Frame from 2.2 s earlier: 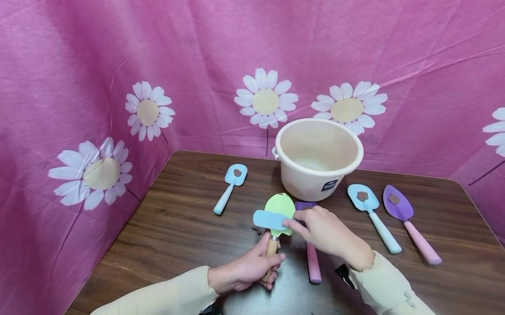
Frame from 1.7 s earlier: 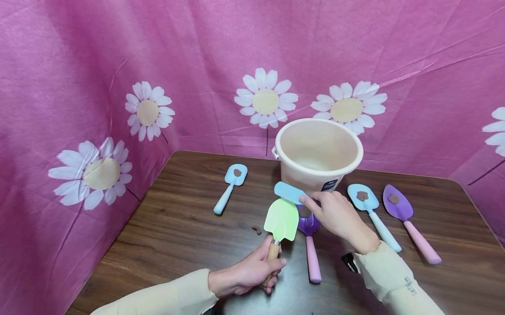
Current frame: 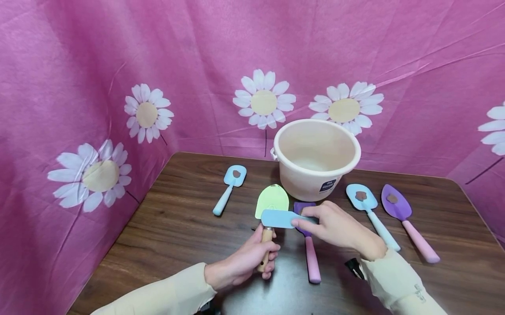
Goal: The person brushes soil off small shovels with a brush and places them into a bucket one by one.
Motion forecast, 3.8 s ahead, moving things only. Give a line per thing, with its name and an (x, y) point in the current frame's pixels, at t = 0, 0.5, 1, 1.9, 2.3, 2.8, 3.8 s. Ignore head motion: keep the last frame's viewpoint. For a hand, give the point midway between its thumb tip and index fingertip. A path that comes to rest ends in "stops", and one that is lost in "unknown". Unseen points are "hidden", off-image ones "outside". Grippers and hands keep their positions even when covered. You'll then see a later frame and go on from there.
green shovel with wooden handle: (268, 227) (272, 231) (274, 235) (273, 239) (266, 229) stops
light blue brush: (290, 220) (300, 201) (287, 207) (299, 198) (290, 222) (296, 215) (305, 203)
left hand: (285, 245) (285, 255) (287, 258) (286, 260) (281, 250) (281, 254) (277, 254)
right hand: (308, 230) (312, 212) (303, 217) (312, 207) (308, 227) (311, 224) (318, 213)

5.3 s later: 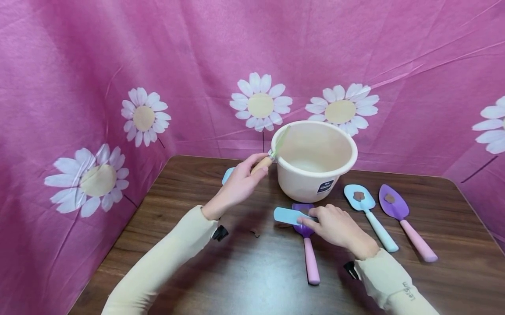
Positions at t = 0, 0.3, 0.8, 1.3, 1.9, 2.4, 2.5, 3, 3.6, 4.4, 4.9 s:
green shovel with wooden handle: (274, 154) (280, 153) (283, 153) (286, 152) (294, 154) (285, 157) stops
small light blue square shovel: (228, 177) (228, 177) (228, 177) (228, 177) (228, 177) (228, 177) (228, 177) (228, 177) (226, 191) stops
left hand: (273, 161) (281, 159) (283, 159) (289, 154) (289, 152) (260, 153) (254, 153) (230, 171) (225, 199) (228, 205) (232, 202)

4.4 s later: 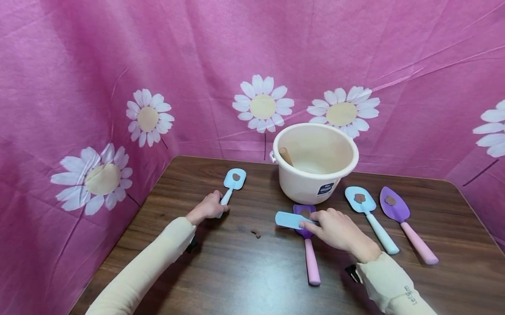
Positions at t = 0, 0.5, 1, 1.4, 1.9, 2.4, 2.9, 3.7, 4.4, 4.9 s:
light blue brush: (301, 222) (303, 223) (303, 222) (302, 221) (300, 215) (298, 210) (290, 212) (286, 218) (288, 207) (291, 204)
small light blue square shovel: (230, 189) (231, 188) (230, 189) (236, 193) (245, 208) (259, 219) (267, 225) (271, 227) stops
left hand: (229, 205) (234, 202) (234, 202) (239, 208) (250, 225) (267, 237) (279, 245) (283, 253) stops
right hand: (314, 230) (317, 231) (316, 230) (315, 229) (313, 224) (313, 220) (306, 221) (302, 226) (304, 217) (307, 216)

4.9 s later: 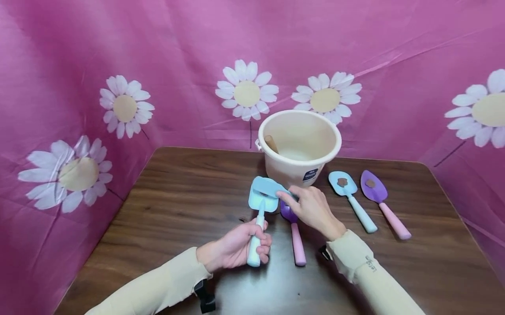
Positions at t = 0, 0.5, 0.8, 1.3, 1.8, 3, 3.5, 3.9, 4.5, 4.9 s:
light blue brush: (279, 191) (279, 197) (275, 204) (276, 196) (274, 191) (275, 199) (279, 189) (277, 187) (279, 186) (272, 200)
right hand: (294, 202) (296, 206) (290, 212) (292, 204) (291, 200) (292, 205) (295, 198) (293, 197) (295, 197) (289, 206)

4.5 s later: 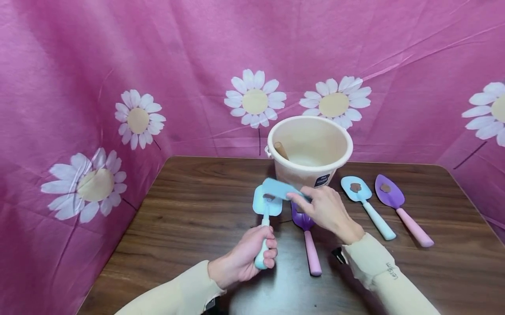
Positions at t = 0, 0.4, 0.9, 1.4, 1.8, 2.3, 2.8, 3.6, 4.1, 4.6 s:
light blue brush: (289, 192) (282, 207) (289, 190) (279, 208) (284, 198) (283, 189) (277, 210) (287, 195) (281, 210) (282, 207)
small light blue square shovel: (266, 217) (264, 221) (268, 228) (261, 224) (262, 227) (262, 224) (261, 222) (270, 225) (266, 223) (267, 221)
left hand: (279, 240) (277, 243) (278, 251) (274, 246) (275, 250) (275, 246) (275, 244) (281, 250) (278, 246) (278, 244)
right hand: (306, 203) (300, 213) (301, 198) (297, 214) (298, 204) (298, 198) (294, 217) (302, 202) (297, 214) (297, 214)

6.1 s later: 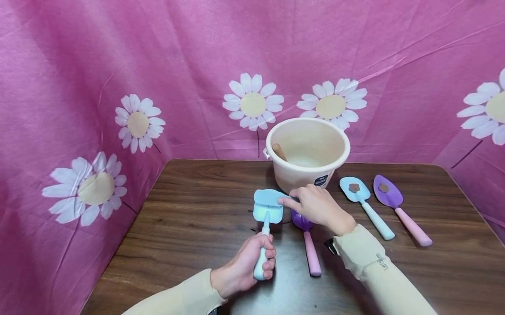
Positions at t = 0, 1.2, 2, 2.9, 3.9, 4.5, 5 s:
light blue brush: (282, 200) (281, 204) (277, 212) (285, 189) (291, 183) (274, 209) (273, 210)
small light blue square shovel: (266, 225) (263, 227) (262, 225) (267, 229) (256, 215) (260, 219) (262, 220)
left hand: (277, 248) (273, 251) (273, 247) (276, 254) (267, 231) (274, 234) (277, 236)
right hand: (296, 206) (294, 210) (293, 217) (299, 198) (303, 192) (292, 215) (291, 216)

